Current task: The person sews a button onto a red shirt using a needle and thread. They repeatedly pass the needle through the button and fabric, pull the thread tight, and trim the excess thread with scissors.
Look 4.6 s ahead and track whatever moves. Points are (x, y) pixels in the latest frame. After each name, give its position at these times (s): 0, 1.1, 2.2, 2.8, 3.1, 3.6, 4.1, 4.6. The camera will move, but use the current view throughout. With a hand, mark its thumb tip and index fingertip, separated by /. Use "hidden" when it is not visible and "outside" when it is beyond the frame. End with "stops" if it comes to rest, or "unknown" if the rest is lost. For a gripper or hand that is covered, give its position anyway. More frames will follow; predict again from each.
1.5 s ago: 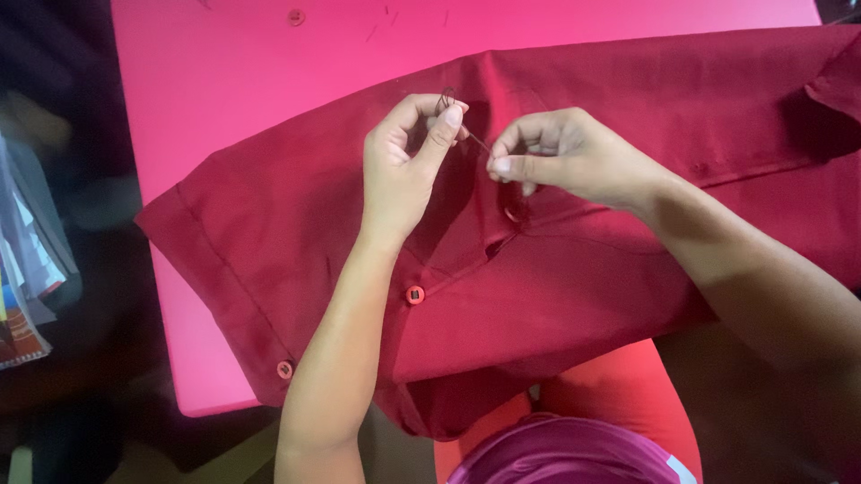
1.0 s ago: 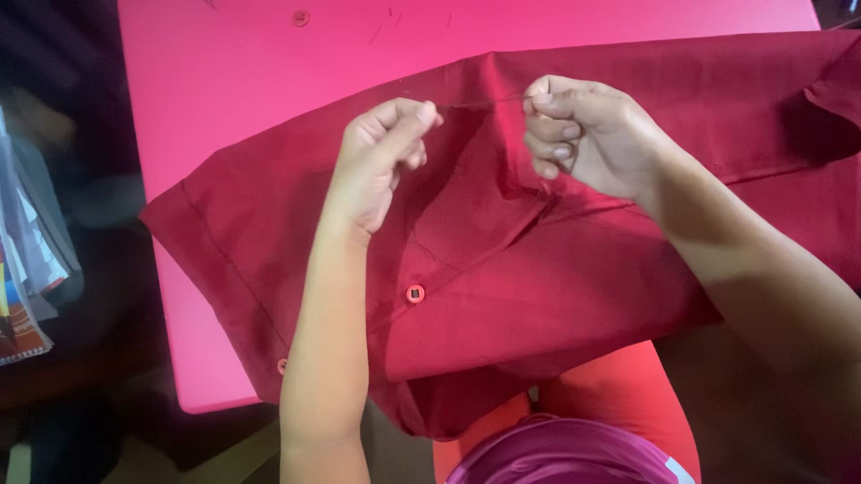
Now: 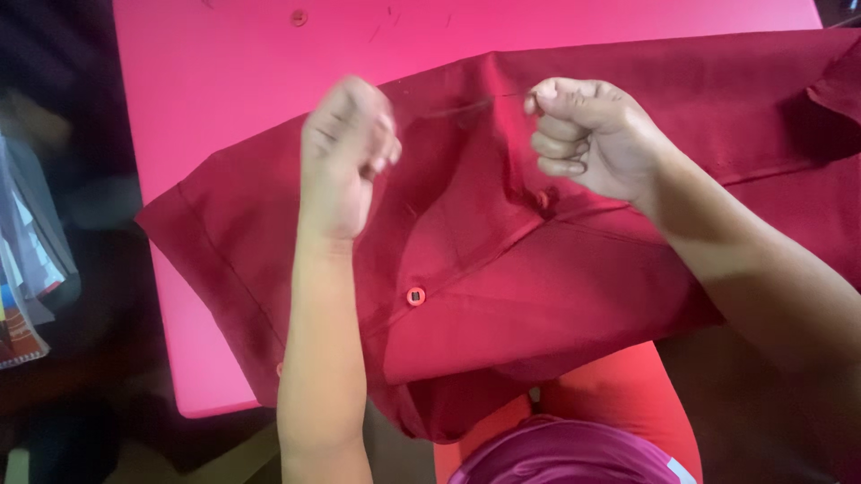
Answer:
dark red sewing thread: (471, 106) (506, 120) (480, 139) (482, 135) (476, 144) (476, 153) (491, 141) (491, 140)
left hand: (366, 89)/(380, 128) (485, 146)/(483, 136) (436, 107)/(455, 116) (466, 127)/(440, 100) (459, 118)/(437, 99) (434, 106)/(432, 103) (479, 157)/(479, 142) (478, 147)/(479, 140)
right hand: (548, 90)/(539, 112) (545, 95)/(532, 110) (501, 146)/(491, 154) (507, 143)/(497, 147) (501, 153)/(497, 153) (501, 153)/(497, 150) (510, 142)/(503, 136) (510, 143)/(504, 142)

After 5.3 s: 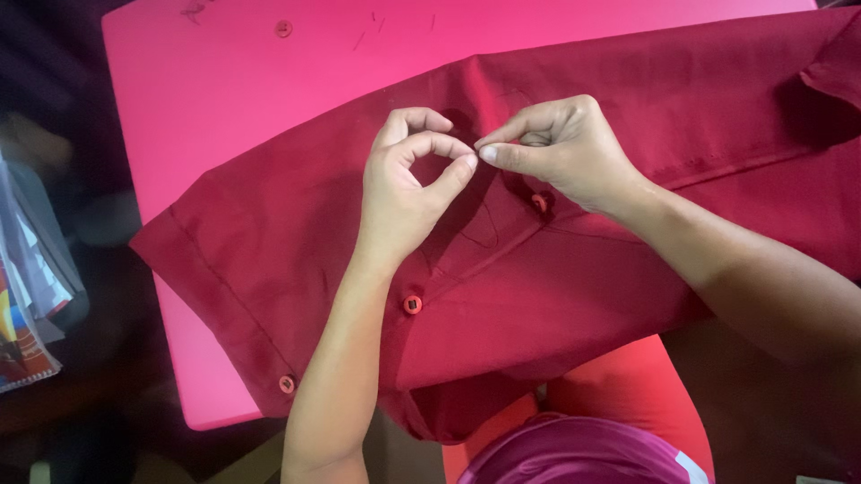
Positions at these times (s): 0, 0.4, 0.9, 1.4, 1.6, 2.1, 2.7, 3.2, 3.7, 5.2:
dark red sewing thread: (476, 152) (475, 162) (466, 163) (452, 167) (463, 160) (472, 153) (480, 162) (478, 155) (482, 145) (457, 152)
left hand: (472, 162)/(466, 158) (466, 165)/(469, 169) (454, 163)/(461, 165) (439, 151)/(451, 148) (447, 148)/(456, 145) (456, 150)/(463, 148) (469, 169)/(461, 167) (464, 159)/(458, 160) (462, 152)/(455, 150) (443, 145)/(433, 142)
right hand: (492, 149)/(486, 148) (492, 158)/(490, 160) (487, 155)/(486, 151) (475, 178)/(465, 153) (498, 141)/(500, 118) (480, 173)/(481, 152) (496, 159)/(501, 153) (497, 154)/(499, 150) (507, 145)/(510, 144) (503, 222)/(512, 212)

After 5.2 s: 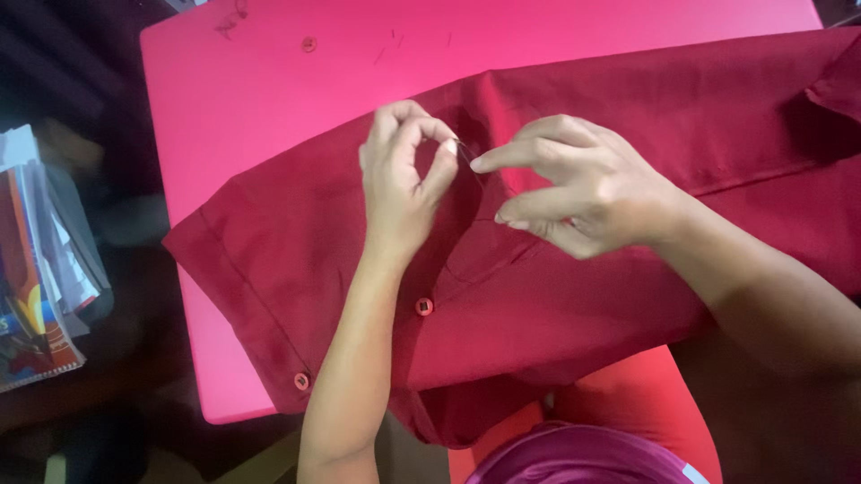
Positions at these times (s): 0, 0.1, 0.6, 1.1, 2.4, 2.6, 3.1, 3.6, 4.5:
dark red sewing thread: (467, 155) (467, 158) (475, 155) (497, 169) (479, 132) (483, 138) (482, 146) (476, 146) (473, 143)
left hand: (453, 148)/(443, 145) (445, 145)/(435, 139) (464, 153)/(454, 146) (484, 176)/(485, 171) (450, 137)/(449, 128) (466, 149)/(475, 136) (472, 150)/(475, 151) (465, 143)/(467, 140) (461, 135)/(460, 152)
right hand: (510, 222)/(519, 212) (521, 237)/(530, 215) (492, 166)/(476, 137) (529, 134)/(523, 153) (509, 138)/(496, 149) (508, 144)/(496, 152) (505, 151)/(492, 160) (501, 157)/(486, 164) (501, 150)/(487, 154)

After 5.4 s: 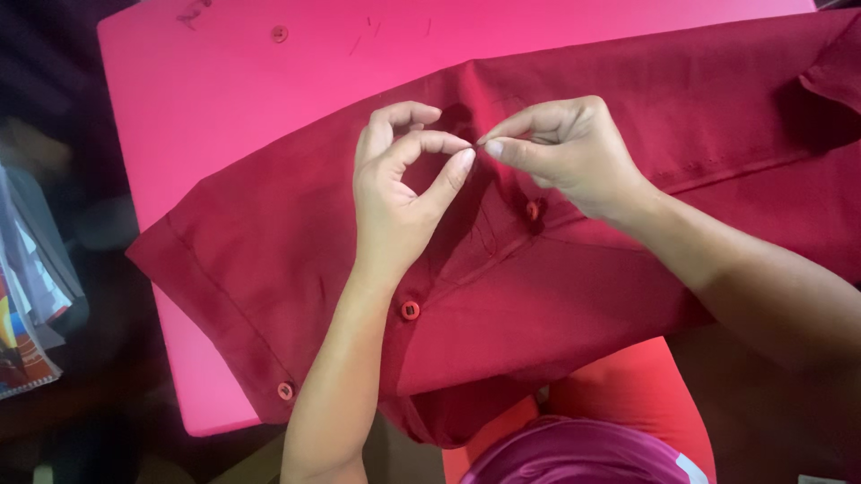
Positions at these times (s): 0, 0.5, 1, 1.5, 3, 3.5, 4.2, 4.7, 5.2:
dark red sewing thread: (476, 147) (490, 151) (493, 147) (489, 147) (481, 149) (481, 157) (482, 157) (486, 162) (479, 159)
left hand: (470, 158)/(460, 151) (485, 163)/(472, 174) (490, 157)/(491, 160) (496, 159)/(486, 132) (470, 156)/(465, 154) (473, 159)/(466, 160) (479, 169)/(473, 164) (478, 163)/(465, 164) (466, 162)/(465, 156)
right hand: (497, 146)/(489, 145) (504, 127)/(492, 131) (505, 126)/(492, 133) (498, 137)/(490, 137) (494, 146)/(501, 139) (490, 153)/(498, 147) (495, 155)/(509, 157) (504, 150)/(518, 155) (494, 151)/(495, 153)

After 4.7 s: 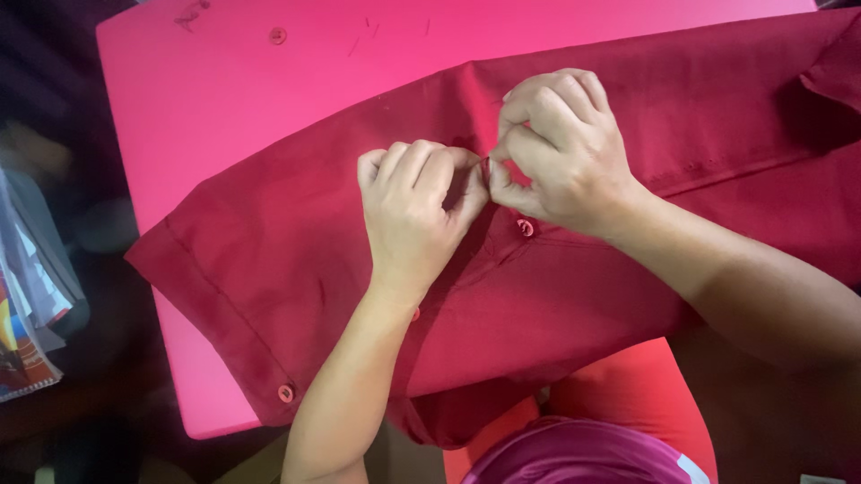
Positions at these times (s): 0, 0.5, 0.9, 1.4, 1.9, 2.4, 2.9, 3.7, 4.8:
right hand: (504, 151)/(518, 156) (494, 152)/(495, 154) (489, 161)/(498, 161) (498, 157)/(507, 142) (493, 162)/(504, 153) (492, 163)/(499, 151) (492, 157)/(500, 152) stops

